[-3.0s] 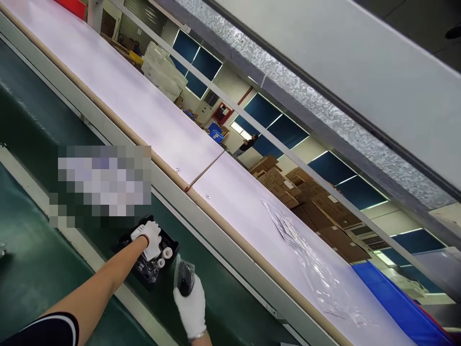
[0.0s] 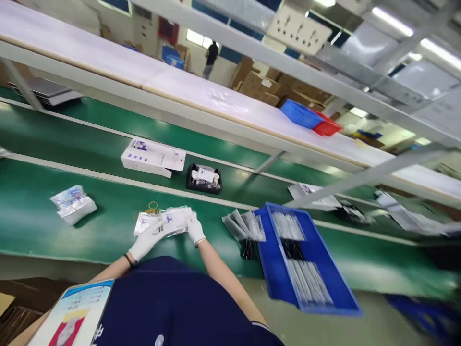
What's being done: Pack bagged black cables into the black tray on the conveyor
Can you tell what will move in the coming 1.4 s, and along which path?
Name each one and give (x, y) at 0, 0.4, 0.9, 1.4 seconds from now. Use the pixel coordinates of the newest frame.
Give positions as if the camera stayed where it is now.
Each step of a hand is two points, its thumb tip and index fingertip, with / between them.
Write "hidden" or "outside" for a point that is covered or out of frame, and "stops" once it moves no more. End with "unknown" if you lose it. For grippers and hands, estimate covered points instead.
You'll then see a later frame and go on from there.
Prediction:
bagged white manual: (171, 222) (172, 233) (174, 234) (185, 224)
bagged black cable: (233, 228) (233, 228) (229, 219) (225, 208)
left hand: (164, 233)/(165, 223) (171, 232)/(175, 230) (171, 235)/(173, 229) (200, 222)/(201, 220)
right hand: (186, 220)/(183, 223) (219, 225)/(221, 220) unknown

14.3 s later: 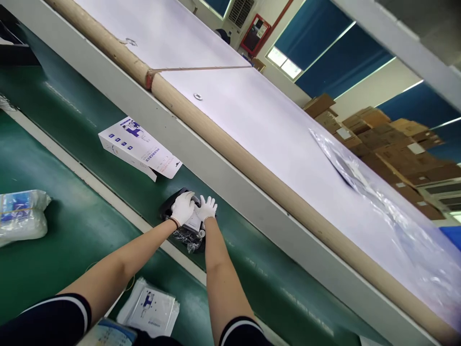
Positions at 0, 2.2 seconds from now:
bagged white manual: (192, 220) (237, 339)
left hand: (191, 201)/(193, 194) outside
right hand: (197, 197)/(201, 197) outside

